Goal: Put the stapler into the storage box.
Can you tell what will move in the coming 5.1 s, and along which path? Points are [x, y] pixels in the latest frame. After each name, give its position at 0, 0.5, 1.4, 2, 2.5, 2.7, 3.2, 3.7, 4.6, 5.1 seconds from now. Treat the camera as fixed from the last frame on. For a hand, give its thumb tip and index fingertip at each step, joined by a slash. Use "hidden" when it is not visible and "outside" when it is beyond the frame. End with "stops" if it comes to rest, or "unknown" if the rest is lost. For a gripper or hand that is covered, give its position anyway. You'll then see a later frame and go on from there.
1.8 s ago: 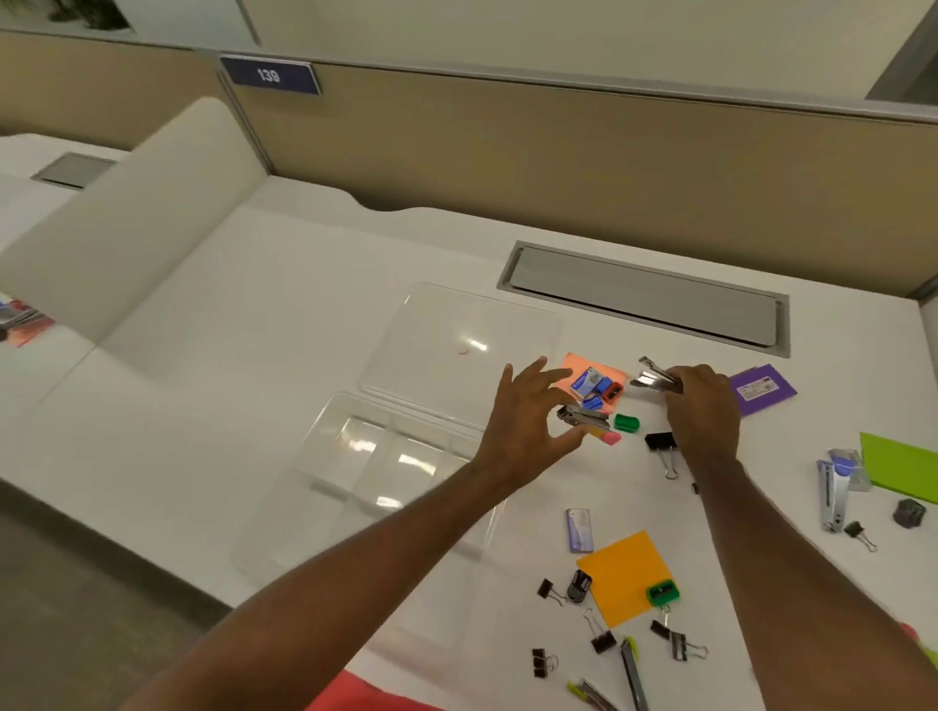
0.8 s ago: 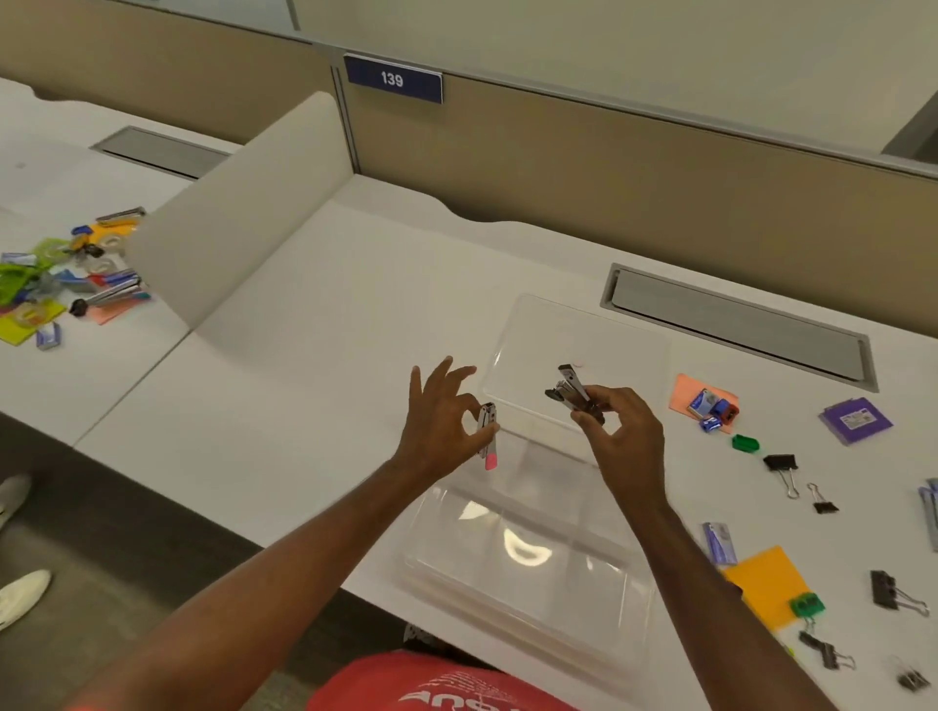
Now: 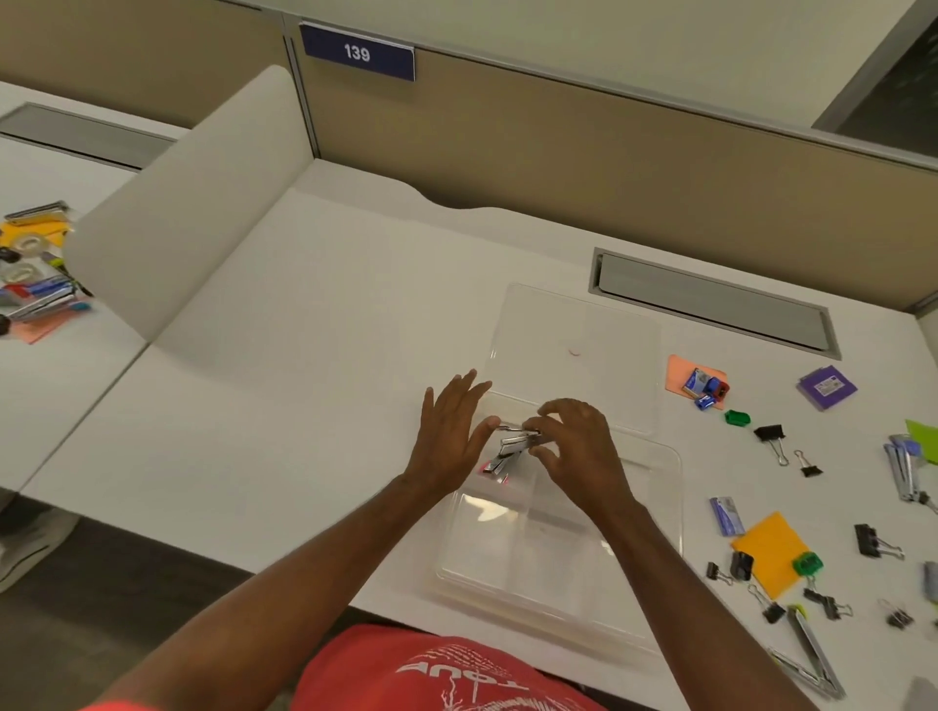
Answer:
green-tipped stapler: [811, 660] [811, 660] [811, 660] [811, 660] [811, 660] [811, 660] [811, 660] [811, 670] [636, 460] [500, 426]
blue and silver stapler: [900, 468] [900, 468] [900, 468] [900, 468] [900, 468] [900, 468] [903, 458] [893, 450] [727, 386] [554, 431]
left hand: [489, 413]/[487, 383] [511, 407]/[503, 366] [699, 437]/[687, 387] [867, 576]/[866, 525] [860, 646]/[859, 618] [833, 669]/[829, 632] [792, 690]/[825, 642] [797, 654]/[802, 643] [646, 471]/[641, 448] [509, 426]/[489, 404]
right hand: [535, 449]/[529, 427] [541, 424]/[549, 383] [740, 454]/[769, 419] [866, 502]/[896, 471] outside outside [912, 485]/[932, 471] [936, 455]/outside [766, 373]/[772, 360] [573, 409]/[577, 399]

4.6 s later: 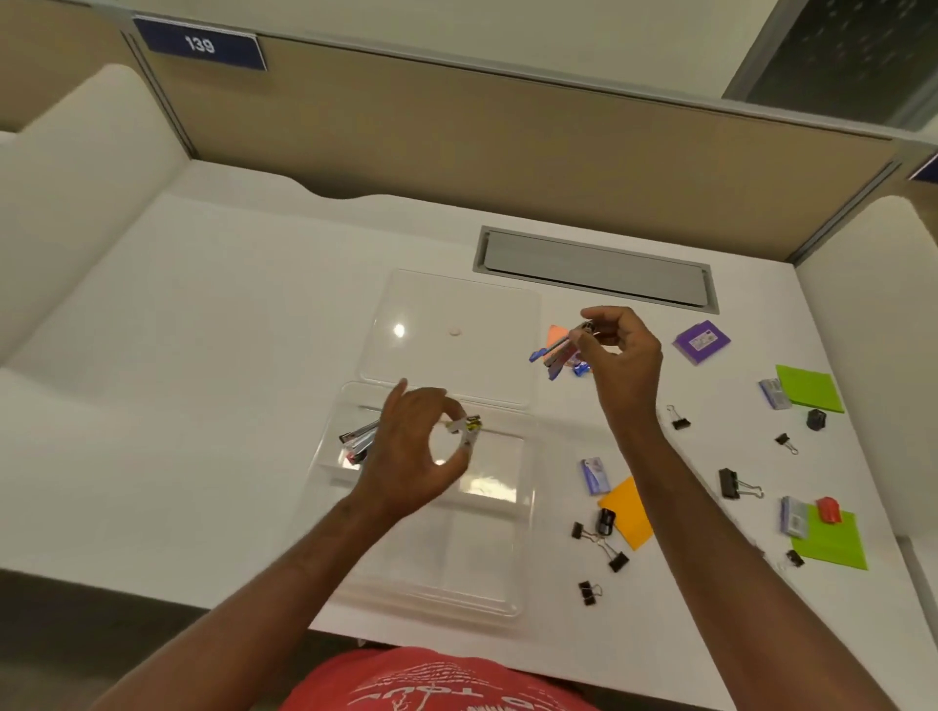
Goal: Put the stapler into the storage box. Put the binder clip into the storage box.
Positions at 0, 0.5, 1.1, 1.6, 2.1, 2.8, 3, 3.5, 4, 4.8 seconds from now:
green-tipped stapler: [467, 431] [353, 413] [358, 415] [380, 431] [376, 439] [359, 426] stops
blue and silver stapler: [560, 349] [397, 411] [377, 441] stops
left hand: [468, 440]/[460, 418] [339, 411]/[323, 391] [337, 411]/[331, 391] [348, 410]/[349, 380] [352, 406]/[350, 370] [461, 402]/[452, 358] [511, 409]/[503, 362] [620, 440]/[613, 392] [649, 444]/[656, 402] [643, 397]/[664, 379]
right hand: [581, 333]/[585, 319] [399, 387]/[401, 377] [370, 398]/[380, 406] [395, 393]/[386, 388] [388, 415]/[378, 403] [510, 393]/[525, 352] [558, 397]/[578, 358] [653, 432]/[672, 394] [688, 426]/[706, 391] [687, 416]/[701, 392]

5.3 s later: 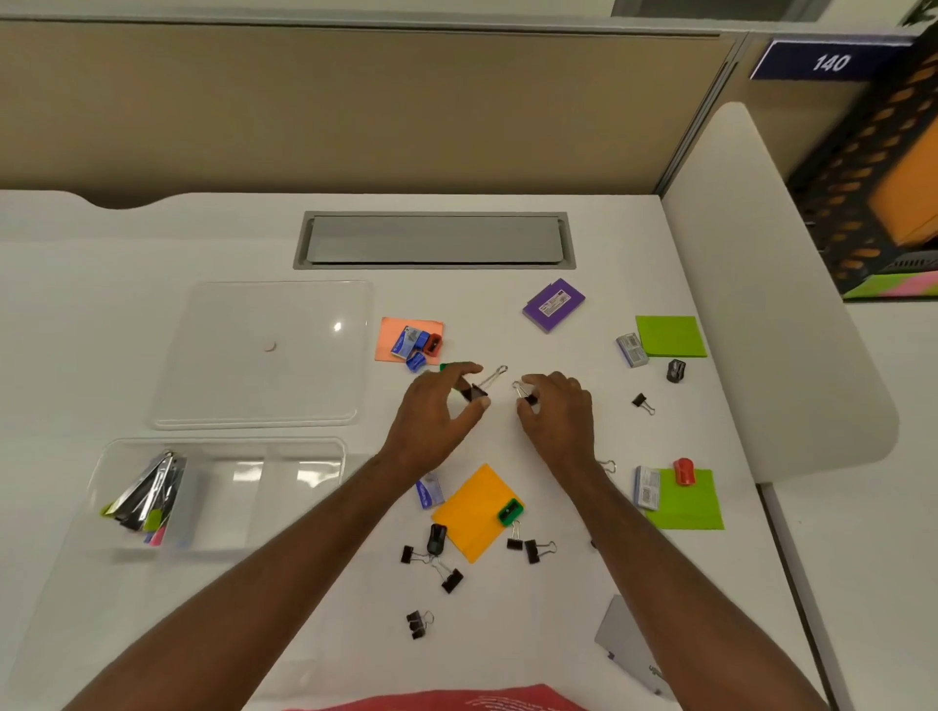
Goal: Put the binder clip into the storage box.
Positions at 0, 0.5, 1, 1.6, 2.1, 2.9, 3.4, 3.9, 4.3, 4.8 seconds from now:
large black binder clip: [476, 391] [496, 528] [495, 578] [504, 565] [479, 522] [446, 485] [377, 482] [233, 482] [214, 465] [216, 507]
small black binder clip: [529, 396] [584, 406] hidden hidden hidden hidden hidden hidden hidden hidden
small black binder clip: [514, 542] [514, 542] [514, 542] [514, 542] [514, 542] [533, 536] [479, 504] [365, 478] [266, 475] [243, 496]
left hand: [484, 396]/[476, 366] [505, 548]/[501, 512] [494, 599]/[494, 570] [513, 586]/[514, 555] [492, 549]/[489, 523] [428, 498]/[449, 486] [344, 500]/[372, 484] [175, 499]/[207, 486] [158, 488]/[171, 470] [112, 470]/[129, 461]
right hand: [524, 398]/[529, 379] [588, 409]/[582, 396] [600, 438]/[593, 469] [544, 560]/[540, 530] [534, 540]/[536, 529] [524, 543]/[534, 531] [467, 513]/[477, 516] [332, 491]/[340, 494] [211, 487]/[220, 490] [166, 485]/[175, 473]

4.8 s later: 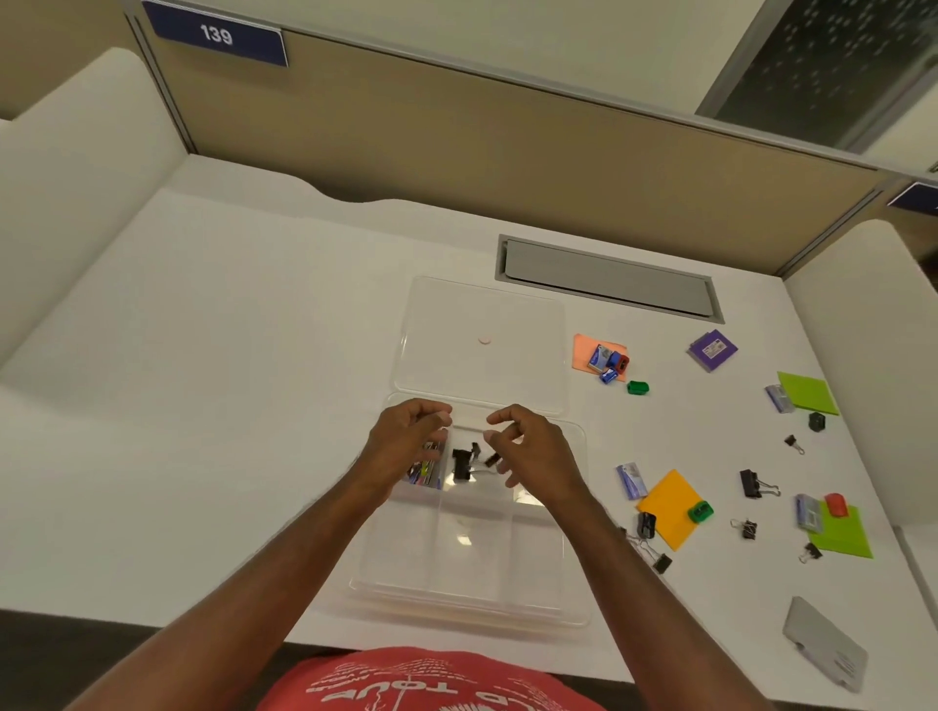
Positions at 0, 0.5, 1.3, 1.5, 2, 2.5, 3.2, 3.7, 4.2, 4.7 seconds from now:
small black binder clip: [492, 459] [479, 483] stops
large black binder clip: [750, 484] [750, 484] [750, 484] [750, 484] [750, 484] [750, 484] [772, 473] [846, 481] [857, 493] hidden
patterned black binder clip: [747, 529] [747, 529] [747, 529] [747, 529] [747, 529] [735, 527] [742, 495] [656, 519] [665, 569] [651, 576]
left hand: [443, 412]/[450, 407] [473, 417]/[463, 375] [642, 475]/[629, 405] [688, 491]/[672, 420] [765, 526]/[764, 468] [750, 533]/[748, 506] [775, 509]/[761, 492] [688, 533]/[675, 513] [689, 584]/[675, 564] [663, 588]/[659, 572]
right hand: [486, 431]/[489, 423] [522, 443]/[528, 408] [668, 479]/[690, 428] [715, 490]/[737, 441] [790, 509]/[809, 466] [779, 493]/[778, 457] [775, 487]/[783, 469] [862, 493]/[850, 470] [874, 482]/[866, 470] [837, 502]/[839, 506]

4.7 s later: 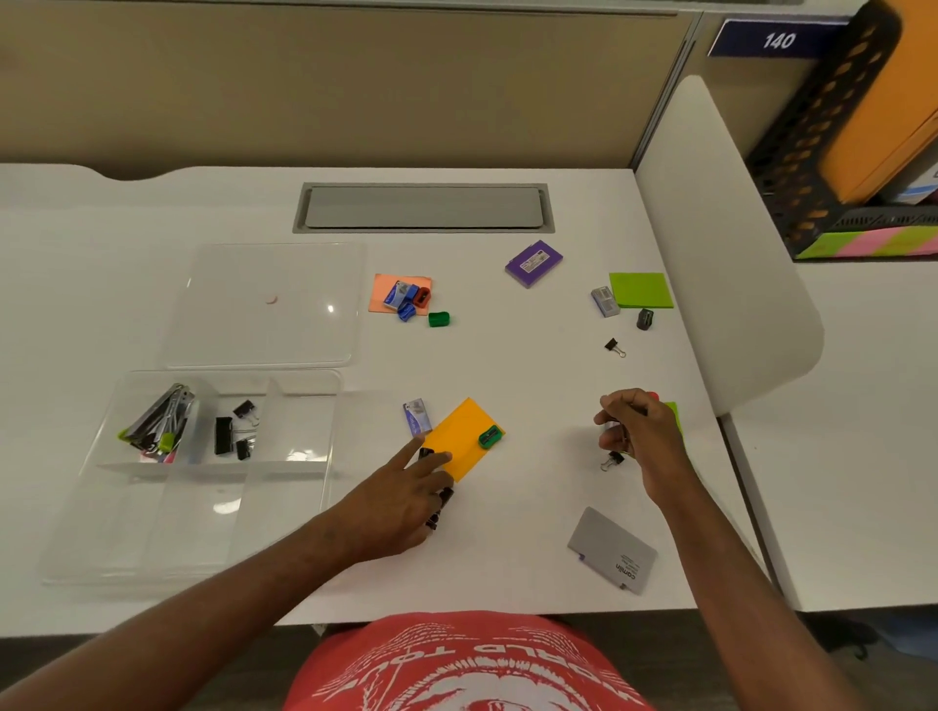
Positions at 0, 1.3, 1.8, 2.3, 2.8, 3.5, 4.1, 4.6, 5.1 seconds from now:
large black binder clip: hidden [475, 490] [421, 429] [257, 408] [240, 437] stops
patterned black binder clip: [437, 512] [372, 466] [216, 425] hidden hidden hidden hidden hidden hidden
small black binder clip: hidden [449, 486] [363, 413] [193, 415] hidden hidden hidden hidden hidden
left hand: [428, 523]/[430, 508] [374, 475]/[372, 454] [225, 435]/[222, 412] [162, 439]/[146, 382] [187, 425]/[168, 368] [371, 418]/[348, 349] [483, 428]/[467, 362] [552, 463]/[558, 407] [607, 460]/[613, 448]
right hand: [604, 403]/[604, 406] [435, 494]/[450, 478] [353, 431]/[360, 414] [168, 417]/[179, 399] [222, 402]/[230, 358] [408, 396]/[432, 334] [550, 388]/[570, 339] [598, 362]/[609, 329] [632, 360]/[618, 344]

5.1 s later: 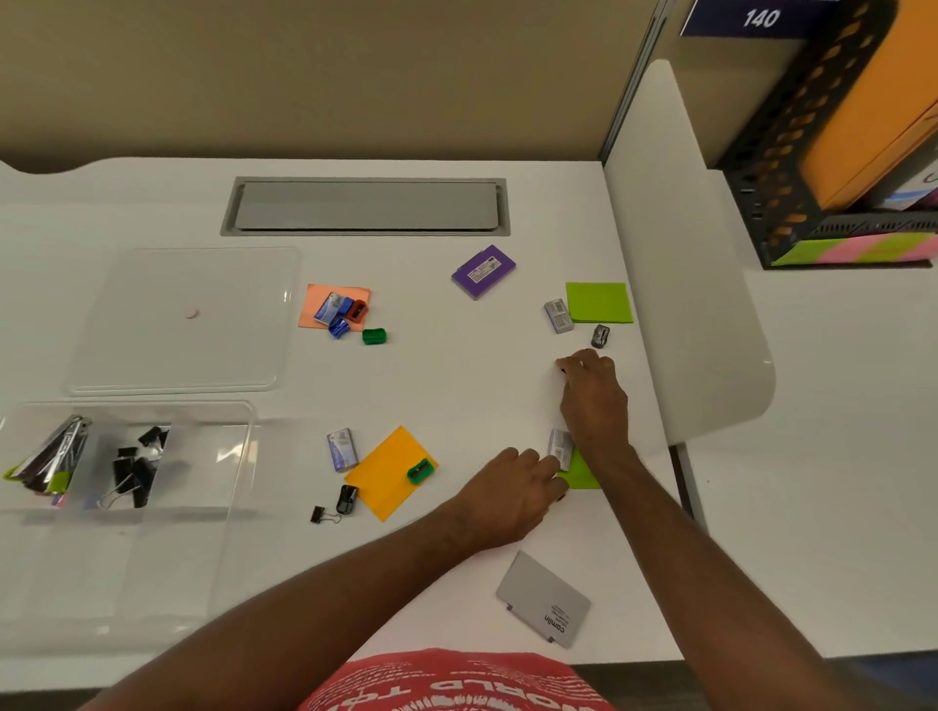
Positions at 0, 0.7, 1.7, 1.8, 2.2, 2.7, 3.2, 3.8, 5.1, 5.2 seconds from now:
small black binder clip: [318, 515] [318, 515] [319, 512] [324, 512] [324, 510] [267, 485] [85, 425] hidden hidden hidden
patterned black binder clip: [315, 583] [315, 583] [315, 583] [317, 582] [318, 590] [324, 544] [237, 490] [68, 459] hidden hidden
small black binder clip: [566, 368] [550, 393] hidden hidden hidden hidden hidden hidden hidden hidden
small black binder clip: [554, 490] [477, 505] hidden hidden hidden hidden hidden hidden hidden hidden
left hand: [543, 501]/[552, 486] [475, 504]/[484, 508] [315, 513]/[322, 480] [313, 517]/[322, 483] [311, 509]/[308, 492] [275, 492]/[260, 494] [85, 428]/[84, 432] [48, 457]/[47, 428] [222, 465]/[215, 382] [250, 471]/[246, 389]
right hand: [580, 385]/[568, 365] [550, 395]/[543, 381] [316, 594]/[304, 563] [314, 587]/[307, 563] [310, 607]/[302, 569] [313, 559]/[319, 530] [222, 510]/[236, 491] [52, 473]/[56, 450] [268, 473]/[322, 403] [298, 481]/[352, 411]

